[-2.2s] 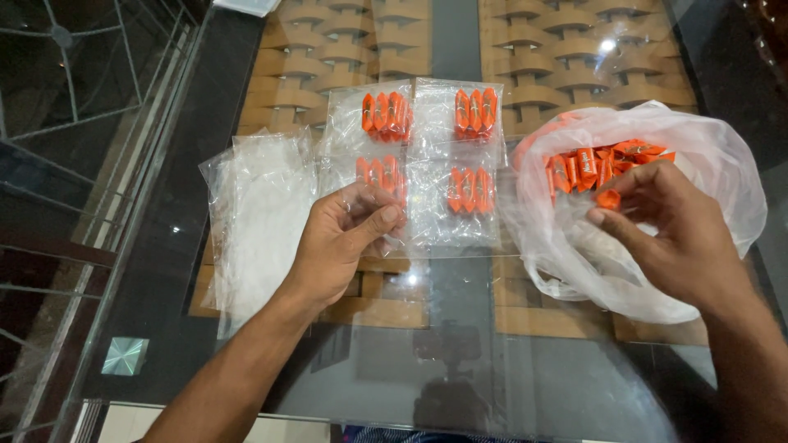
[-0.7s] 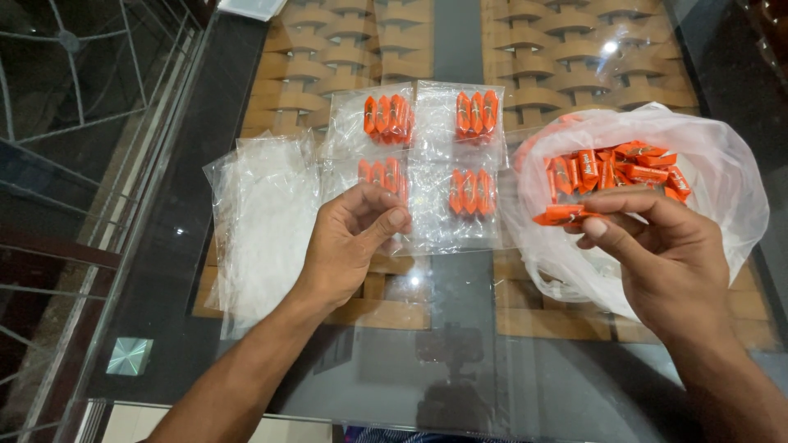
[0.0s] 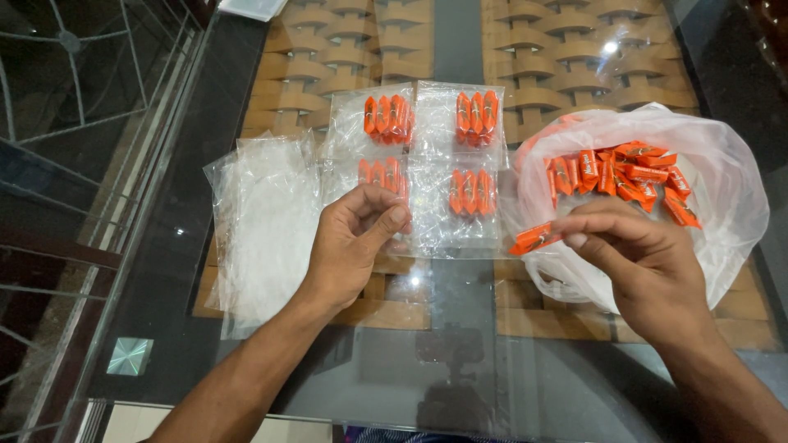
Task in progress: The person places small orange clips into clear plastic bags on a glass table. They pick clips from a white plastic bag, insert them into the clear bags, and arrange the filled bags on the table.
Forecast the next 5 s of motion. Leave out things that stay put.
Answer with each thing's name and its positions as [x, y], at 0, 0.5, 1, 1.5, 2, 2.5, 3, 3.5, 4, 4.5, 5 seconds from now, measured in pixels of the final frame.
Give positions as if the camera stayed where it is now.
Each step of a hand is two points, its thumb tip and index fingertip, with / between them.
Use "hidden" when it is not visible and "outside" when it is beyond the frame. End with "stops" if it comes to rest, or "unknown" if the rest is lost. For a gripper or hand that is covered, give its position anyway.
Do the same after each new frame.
clear plastic bag: [387, 207] [389, 206] [473, 244] [490, 237] [491, 254] [485, 255] [481, 253] [480, 255] [457, 247] [478, 257] [464, 258]
orange wrapped clip: [534, 239] [512, 225] [471, 239] [473, 244] [461, 251] [434, 241] [446, 235] [443, 244] [426, 258] [440, 249] [430, 252]
left hand: [404, 212]/[403, 211] [402, 208]/[400, 208] [445, 254]/[441, 220] [421, 242]/[426, 198] [446, 263]/[441, 225] [457, 263]/[453, 226] [443, 251]/[450, 225] [453, 264]/[443, 208] [463, 277]/[465, 232] [430, 254]/[438, 232] [445, 264]/[445, 237]
right hand: [572, 237]/[557, 231] [595, 263]/[546, 221] [523, 308]/[498, 240] [522, 303]/[502, 250] [516, 318]/[491, 257] [499, 335]/[476, 259] [518, 320]/[484, 251] [520, 329]/[486, 252] [508, 332]/[472, 246] [508, 295]/[482, 246] [505, 288]/[465, 252]

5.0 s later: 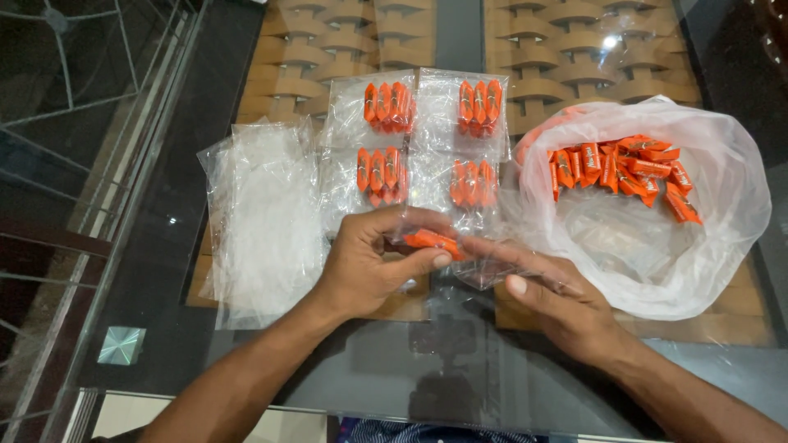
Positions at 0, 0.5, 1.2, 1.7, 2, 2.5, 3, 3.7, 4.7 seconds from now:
clear plastic bag: [468, 250] [460, 238] [390, 175] [394, 185] [397, 193] [393, 184] stops
orange wrapped clip: [433, 244] [421, 228] [394, 206] [409, 215] [417, 220] [409, 211] stops
orange wrapped clip: hidden hidden hidden hidden hidden hidden hidden [623, 178] [568, 207]
left hand: [449, 256]/[449, 229] [443, 243]/[441, 220] [393, 199]/[374, 157] [405, 213]/[402, 183] [413, 216]/[421, 209] [403, 206]/[409, 200] [399, 208]/[405, 203] [397, 201]/[400, 181] [399, 204]/[402, 188]
right hand: [509, 281]/[468, 244] [512, 269]/[499, 236] [658, 182]/[655, 170] [570, 237]/[600, 202] [641, 199]/[626, 169] [558, 218]/[559, 212] [578, 220]/[579, 196] [629, 198]/[627, 163] [599, 209]/[599, 197]

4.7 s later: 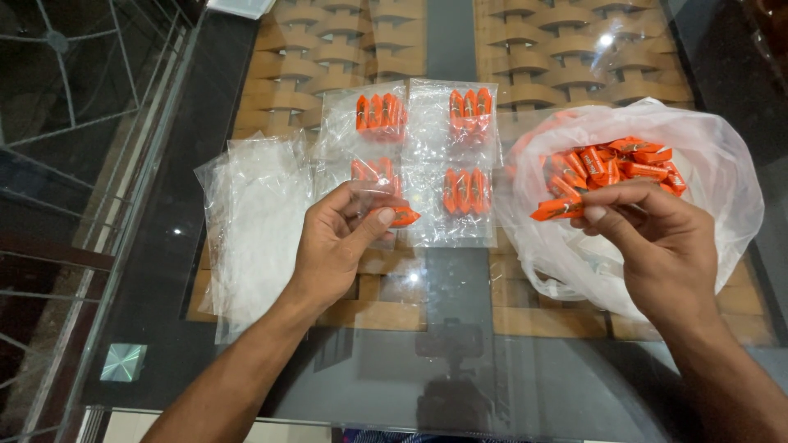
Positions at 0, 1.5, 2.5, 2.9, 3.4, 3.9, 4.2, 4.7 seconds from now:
clear plastic bag: [379, 191] [466, 241] [466, 249] [470, 252] [404, 215] [384, 195] stops
orange wrapped clip: [395, 215] [415, 242] [422, 260] [436, 261] [415, 244] [400, 231] stops
orange wrapped clip: [558, 209] [461, 231] [430, 255] [429, 242] [410, 225] [393, 211] stops
left hand: [389, 213]/[393, 196] [433, 248]/[434, 217] [455, 276]/[438, 230] [439, 253]/[444, 229] [417, 227]/[422, 216] [394, 216]/[397, 193] [397, 219]/[402, 200] [399, 220]/[400, 201]
right hand: [589, 211]/[588, 199] [538, 347]/[495, 241] [491, 305]/[462, 258] [504, 292]/[467, 247] [546, 249]/[535, 238] [604, 192]/[601, 170] [542, 228]/[534, 217] [576, 206]/[602, 208]

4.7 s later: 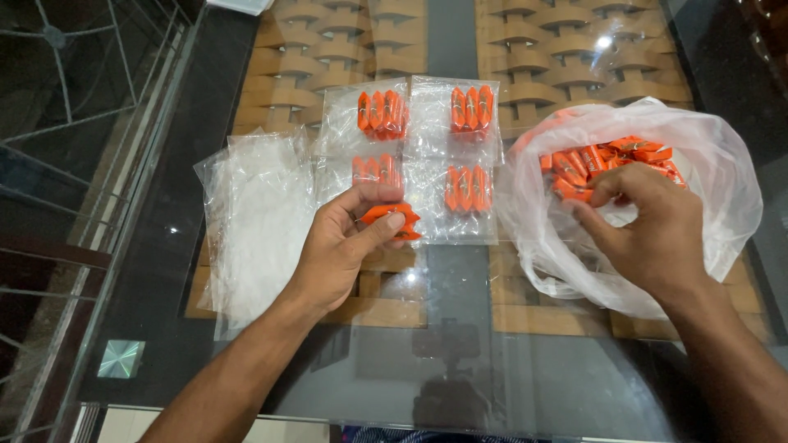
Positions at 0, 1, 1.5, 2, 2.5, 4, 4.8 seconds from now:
clear plastic bag: [384, 197] [379, 191] [384, 193] [383, 195] [382, 194] [477, 247] [457, 249]
orange wrapped clip: [398, 234] [392, 230] [397, 232] [398, 233] [395, 233] [418, 260] [424, 276]
orange wrapped clip: [390, 214] [384, 211] [389, 213] [389, 213] [386, 212] [406, 240] [410, 254]
orange wrapped clip: [574, 192] [591, 197] [579, 203] [558, 216] [544, 224] [455, 230] [422, 241]
left hand: [400, 219]/[401, 200] [393, 211]/[394, 200] [400, 211]/[399, 207] [400, 214]/[402, 201] [398, 213]/[400, 205] [429, 242]/[435, 217] [442, 254]/[448, 235]
right hand: [576, 206]/[601, 208] [590, 213]/[588, 176] [597, 212]/[591, 199] [582, 220]/[587, 200] [570, 229]/[577, 212] [514, 329]/[491, 246] [498, 341]/[468, 252]

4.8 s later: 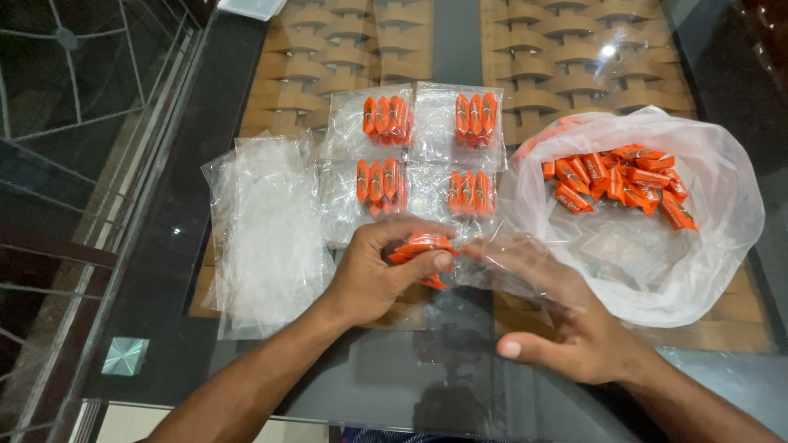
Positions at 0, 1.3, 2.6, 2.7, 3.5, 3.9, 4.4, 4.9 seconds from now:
clear plastic bag: [462, 252] [391, 205] [391, 201] [390, 200] [390, 204] [393, 208] [398, 210] [445, 241]
orange wrapped clip: [428, 279] [405, 240] [404, 241] [403, 243] [401, 241] [408, 247] [411, 250] [426, 268]
orange wrapped clip: [415, 257] [404, 223] [404, 224] [403, 226] [402, 225] [409, 231] [413, 234] [429, 252]
orange wrapped clip: [430, 244] [394, 203] [393, 204] [392, 205] [391, 206] [400, 213] [404, 214] [423, 231]
orange wrapped clip: [573, 198] [573, 198] [568, 216] [573, 209] [589, 203] [554, 217] [513, 206] [484, 221]
left hand: [447, 257]/[453, 238] [398, 213]/[406, 192] [398, 216]/[406, 203] [397, 214]/[409, 198] [399, 214]/[408, 198] [409, 221]/[414, 204] [413, 225]/[419, 207] [431, 242]/[440, 221]
right hand: [503, 344]/[473, 256] [624, 203]/[623, 187] [569, 229]/[574, 201] [584, 234]/[573, 188] [592, 216]/[603, 186] [578, 227]/[581, 211] [587, 273]/[549, 209] [537, 311]/[522, 241]

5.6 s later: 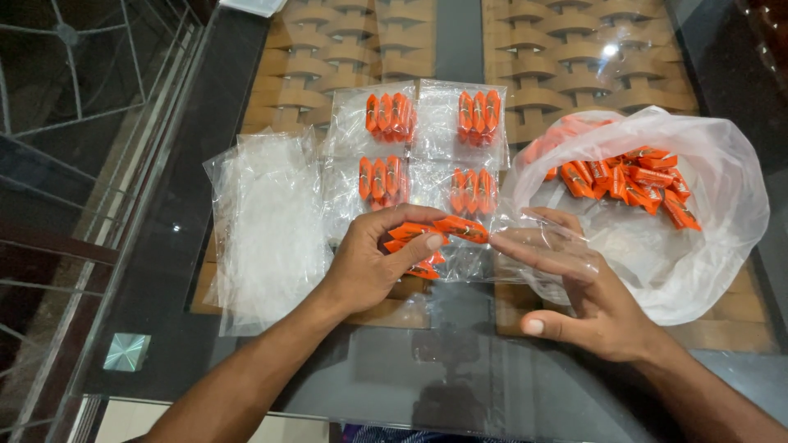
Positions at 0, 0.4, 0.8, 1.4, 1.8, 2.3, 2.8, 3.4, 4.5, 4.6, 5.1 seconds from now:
clear plastic bag: [474, 244] [474, 249] [470, 249] [419, 234] [394, 210] [417, 222] [468, 253] [480, 252] [474, 273] [478, 271] [445, 242]
orange wrapped clip: [420, 271] [420, 278] [422, 276] [412, 266] [406, 247] [425, 253] [458, 267] [469, 259] [464, 287] [463, 283] [448, 248]
orange wrapped clip: [417, 253] [418, 259] [421, 259] [414, 249] [398, 228] [418, 233] [468, 259] [487, 256] [488, 285] [487, 279] [469, 245]
orange wrapped clip: [415, 233] [416, 237] [415, 235] [406, 228] [390, 211] [411, 219] [476, 253] [506, 254] [509, 284] [508, 276] [487, 239]
orange wrapped clip: [462, 229] [458, 233] [463, 233] [512, 215] [566, 192] stops
left hand: [438, 238]/[447, 224] [443, 244]/[451, 228] [438, 240]/[451, 221] [424, 228]/[436, 214] [414, 229]/[418, 196] [432, 239]/[430, 204] [455, 257]/[466, 239] [452, 251]/[453, 245] [448, 265]/[444, 262] [445, 265]/[443, 262] [436, 250]/[431, 221]
right hand: [524, 325]/[493, 245] [533, 328]/[487, 247] [544, 321]/[499, 249] [571, 258]/[557, 220] [589, 209]/[590, 189] [532, 278]/[521, 226] [520, 253]/[510, 244] [528, 246]/[521, 243] [485, 306]/[506, 218] [490, 296]/[492, 239] [496, 270]/[494, 228]

